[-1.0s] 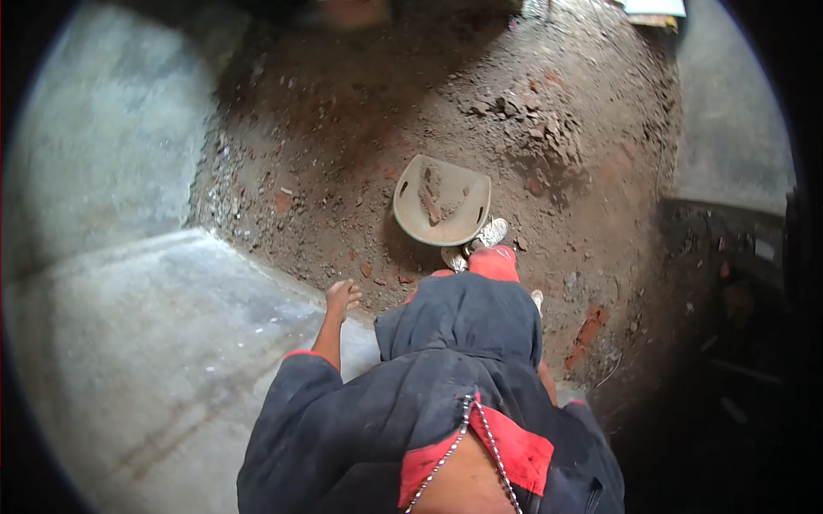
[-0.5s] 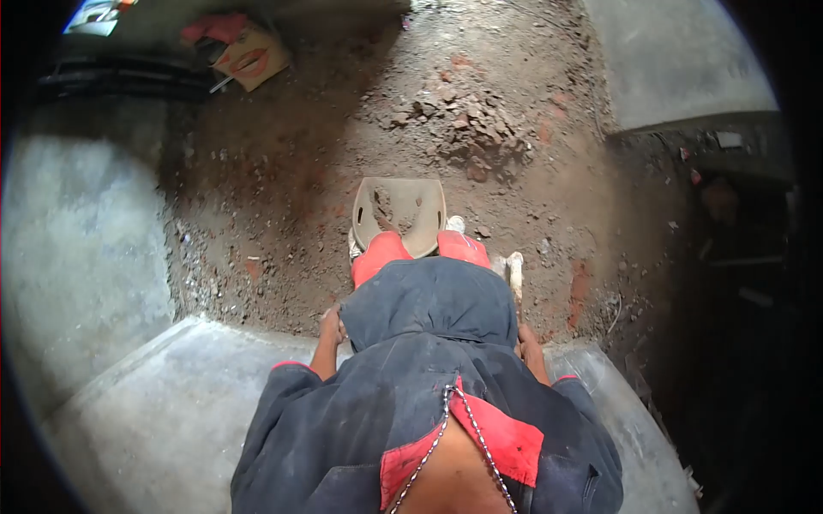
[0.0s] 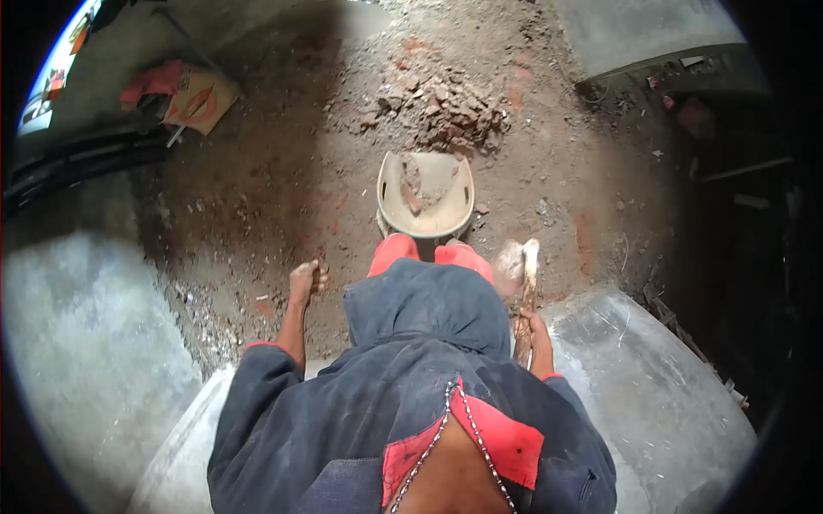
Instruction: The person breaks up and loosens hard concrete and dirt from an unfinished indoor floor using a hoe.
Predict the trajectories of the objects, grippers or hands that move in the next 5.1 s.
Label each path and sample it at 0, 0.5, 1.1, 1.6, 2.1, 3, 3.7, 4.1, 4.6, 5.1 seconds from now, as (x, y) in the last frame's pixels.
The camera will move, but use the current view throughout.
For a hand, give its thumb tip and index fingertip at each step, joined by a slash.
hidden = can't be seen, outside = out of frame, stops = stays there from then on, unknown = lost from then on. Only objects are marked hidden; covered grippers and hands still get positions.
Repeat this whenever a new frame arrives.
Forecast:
wooden-handled hoe: (526, 290) (552, 260) (471, 117) (437, 83) (434, 132) (384, 110) (386, 160) (376, 140) (420, 191) (458, 81)
left hand: (315, 262)/(319, 270) (429, 188)/(424, 195) (484, 131)/(482, 134) (445, 71)/(441, 73) (434, 148)/(430, 149) (387, 113)/(388, 117) (403, 174)/(401, 176) (379, 146)/(383, 150) (428, 208)/(426, 213) (460, 86)/(458, 92)
right hand: (521, 309)/(520, 317) (535, 292)/(538, 301) (474, 208)/(485, 219) (430, 99)/(428, 107) (428, 180)/(429, 190) (408, 153)/(415, 151) (432, 225)/(438, 221) (421, 175)/(423, 171) (451, 264)/(456, 266) (464, 138)/(468, 137)

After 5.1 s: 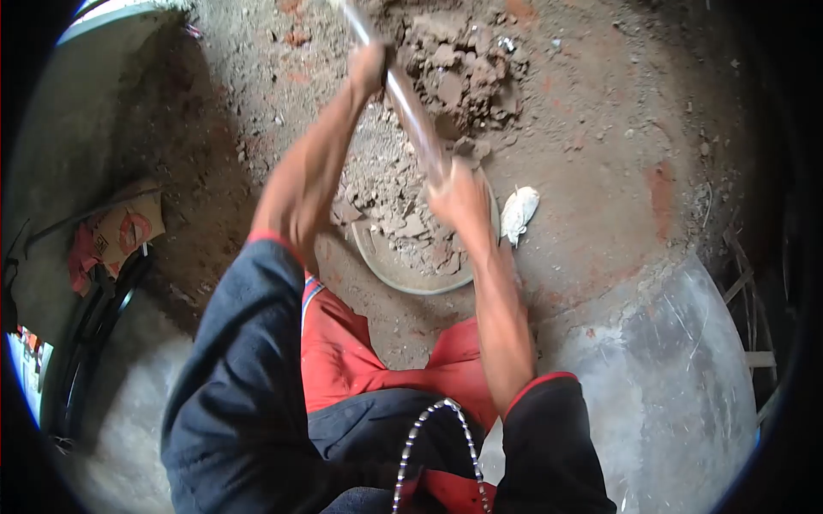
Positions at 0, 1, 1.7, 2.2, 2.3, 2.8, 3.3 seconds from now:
wooden-handled hoe: (375, 54) (395, 289) (332, 195) (387, 302) (395, 324) (498, 243) (614, 179)
left hand: (392, 53)/(394, 65) (413, 300)/(415, 304) (346, 193)/(349, 197) (404, 307)/(403, 309) (415, 336)/(416, 337) (479, 276)/(471, 266) (368, 251)/(359, 257)
right hand: (437, 201)/(446, 184) (445, 419)/(455, 407) (392, 311)/(398, 302) (434, 429)/(440, 417) (444, 450)/(452, 434) (496, 418)/(507, 407) (670, 278)/(680, 264)

